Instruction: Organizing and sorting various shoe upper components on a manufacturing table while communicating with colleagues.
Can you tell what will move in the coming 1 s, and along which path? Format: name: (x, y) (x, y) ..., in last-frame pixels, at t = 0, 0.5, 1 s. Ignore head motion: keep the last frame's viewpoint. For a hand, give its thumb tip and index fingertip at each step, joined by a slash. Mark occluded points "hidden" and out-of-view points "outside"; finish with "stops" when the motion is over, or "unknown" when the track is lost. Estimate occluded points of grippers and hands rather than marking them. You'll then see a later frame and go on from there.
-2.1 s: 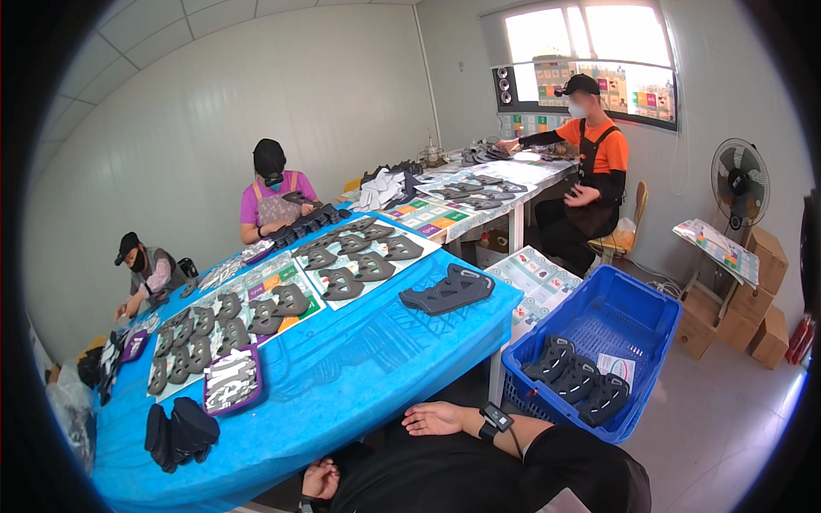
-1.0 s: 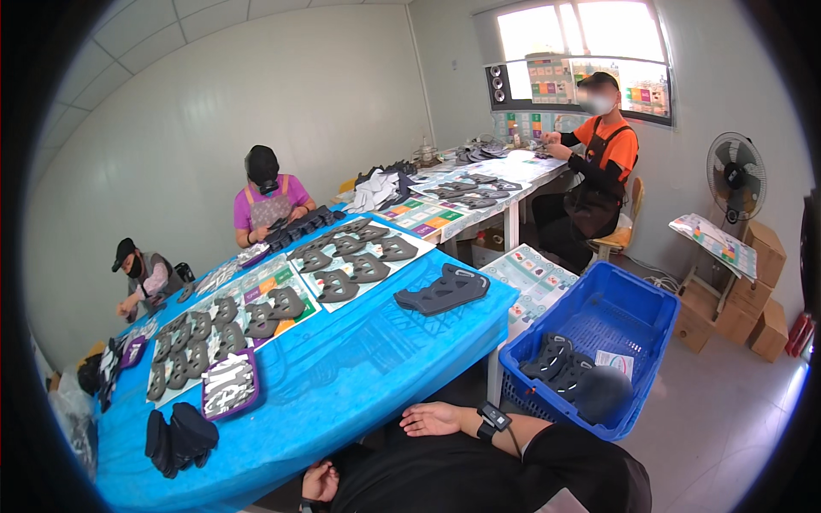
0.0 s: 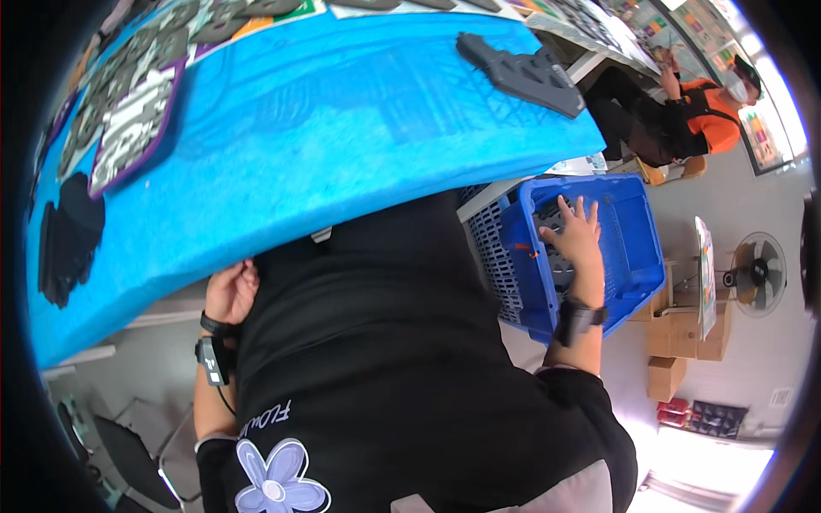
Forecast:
left hand: (237, 263)/(242, 256) (240, 265)/(242, 255) (240, 245)/(247, 239)
right hand: (543, 224)/(559, 196) (482, 254)/(478, 248) (393, 220)/(376, 216)

